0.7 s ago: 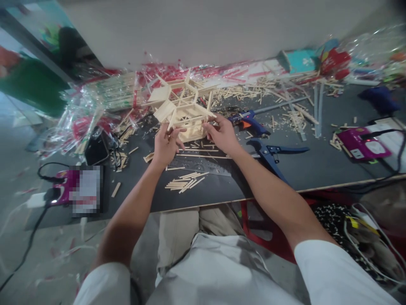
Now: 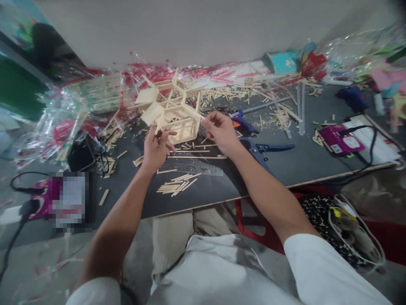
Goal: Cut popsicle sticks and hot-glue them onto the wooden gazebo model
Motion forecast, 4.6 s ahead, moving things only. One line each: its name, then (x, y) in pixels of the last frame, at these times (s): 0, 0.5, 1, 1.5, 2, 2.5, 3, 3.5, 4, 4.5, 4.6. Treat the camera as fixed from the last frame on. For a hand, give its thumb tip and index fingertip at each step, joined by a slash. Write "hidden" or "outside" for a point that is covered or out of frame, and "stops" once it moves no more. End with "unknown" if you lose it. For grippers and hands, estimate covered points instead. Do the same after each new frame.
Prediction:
left hand: (170, 131)/(167, 130) (171, 131)/(167, 133) (171, 132)/(169, 134) (170, 131)/(169, 131) (169, 133)/(171, 133) (168, 131)/(170, 129) (166, 131)/(168, 133) (170, 133)/(163, 133) (183, 146)/(175, 149) (184, 131)/(186, 134) (183, 132)/(185, 136)
right hand: (201, 118)/(208, 124) (192, 128)/(202, 126) (192, 129)/(200, 123) (190, 126)/(197, 126) (192, 126)/(201, 123) (191, 128)/(200, 129) (192, 127)/(199, 130) (192, 128)/(198, 131) stops

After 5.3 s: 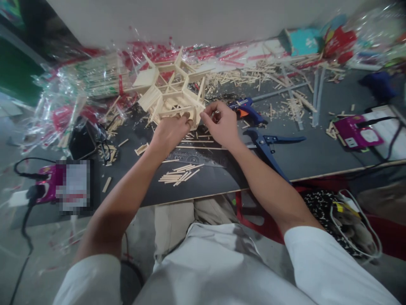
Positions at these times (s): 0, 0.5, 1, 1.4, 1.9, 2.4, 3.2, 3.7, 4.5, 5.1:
thin wooden stick: (184, 115) (192, 130) (188, 135) (192, 136) (191, 137) (188, 132) (193, 136) (194, 137) stops
blue hand cutter: (265, 146) (265, 146) (265, 146) (269, 150) (266, 148) (260, 148) (211, 149) stops
left hand: (183, 125)/(191, 127) (188, 133)/(187, 133) (188, 134)/(190, 136) (189, 135)/(194, 140) (190, 136)/(191, 141) (186, 130)/(188, 137) (194, 136)/(195, 144) (194, 138)/(196, 145) stops

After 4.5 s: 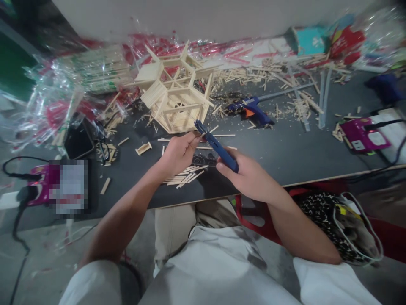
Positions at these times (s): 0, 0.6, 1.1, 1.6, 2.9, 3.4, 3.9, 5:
thin wooden stick: (200, 137) (200, 137) (200, 136) (197, 133) (191, 123) (185, 115) (183, 114) (182, 113)
blue hand cutter: (218, 148) (217, 148) (215, 144) (242, 140) (289, 146) stops
left hand: (198, 139)/(200, 146) (198, 139)/(202, 147) (199, 138)/(198, 147) (196, 136)/(199, 140) (183, 126)/(174, 133) (172, 121)/(169, 119) (173, 117)/(171, 120) (171, 120)/(167, 122)
right hand: (216, 162)/(215, 160) (215, 160)/(218, 158) (218, 153)/(223, 163) (243, 151)/(245, 156) (195, 121)/(201, 123) (200, 113)/(200, 114) (197, 111)/(199, 114) (195, 114)/(203, 120)

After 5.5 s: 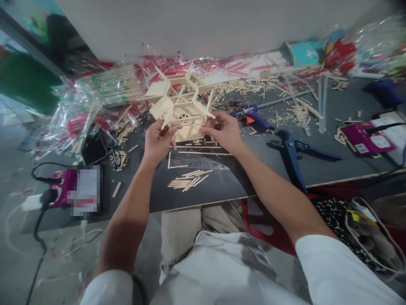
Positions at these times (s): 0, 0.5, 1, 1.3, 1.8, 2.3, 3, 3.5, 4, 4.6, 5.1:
thin wooden stick: (188, 121) (186, 120) (186, 122) (187, 124) (191, 120) (200, 136) (205, 139) (200, 139) stops
blue hand cutter: (292, 151) (292, 151) (292, 151) (292, 151) (292, 151) (292, 151) (292, 151) (292, 151) (291, 153) (280, 161) (216, 155)
left hand: (180, 127)/(173, 129) (180, 126)/(175, 125) (185, 138)/(167, 145) (192, 138)/(191, 139) (187, 125)/(187, 127) (195, 138)/(193, 140) (203, 144)/(196, 144) (196, 140)/(196, 140) (201, 144)/(200, 144) (202, 146)/(203, 149) (200, 145)/(202, 149)
right hand: (198, 129)/(207, 122) (200, 123)/(203, 124) (199, 123)/(199, 122) (199, 124)/(198, 124) (198, 124)/(199, 123) (212, 127)/(220, 128) (202, 146)/(207, 143) (239, 152)/(237, 148) (285, 170)/(310, 144) (281, 171)/(281, 165) (219, 169)/(220, 171)

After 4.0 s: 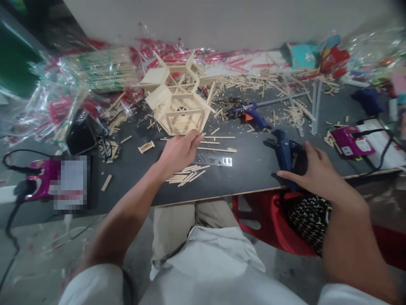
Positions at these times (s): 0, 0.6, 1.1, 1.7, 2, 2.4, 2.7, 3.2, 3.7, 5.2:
thin wooden stick: (202, 134) (204, 136) (201, 136) (202, 137) (202, 138) (203, 137) (202, 137) (202, 137) (202, 137) (207, 147)
blue hand cutter: (286, 152) (278, 158) (217, 149) (215, 150) (216, 149) (217, 150) (216, 150) (215, 149) (213, 145) (277, 147)
left hand: (200, 138)/(199, 139) (201, 140)/(202, 144) (199, 139)/(200, 144) (198, 140)/(198, 145) (199, 140)/(200, 144) (198, 141)/(200, 143) (197, 141)/(198, 144) (197, 141)/(199, 145) (198, 141)/(199, 146) (212, 150)/(210, 152)
right hand: (279, 169)/(303, 145) (276, 169)/(276, 164) (217, 164)/(218, 167) (216, 165)/(211, 159) (217, 165)/(212, 162) (218, 166)/(213, 165) (217, 165)/(211, 161) (216, 164)/(212, 162) (214, 157)/(214, 163) (270, 153)/(283, 143)

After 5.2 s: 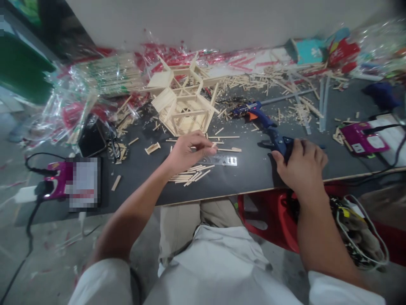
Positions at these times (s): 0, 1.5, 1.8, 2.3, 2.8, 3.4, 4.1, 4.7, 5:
thin wooden stick: (211, 147) (189, 122) (189, 119) (190, 115) (189, 115) (189, 115) (188, 119) (191, 114) (192, 113)
left hand: (217, 150)/(214, 152) (182, 125)/(174, 124) (181, 123)/(175, 124) (178, 123)/(174, 124) (180, 124)/(175, 124) (180, 120)/(173, 123) (177, 131)/(166, 125) (190, 125)/(195, 125) (187, 120)/(191, 119)
right hand: (276, 151)/(288, 141) (202, 124)/(203, 125) (203, 121)/(203, 121) (201, 118)/(203, 121) (202, 119)/(202, 120) (202, 121)/(203, 120) (199, 121)/(200, 120) (198, 121)/(201, 120) (197, 118)/(201, 120)

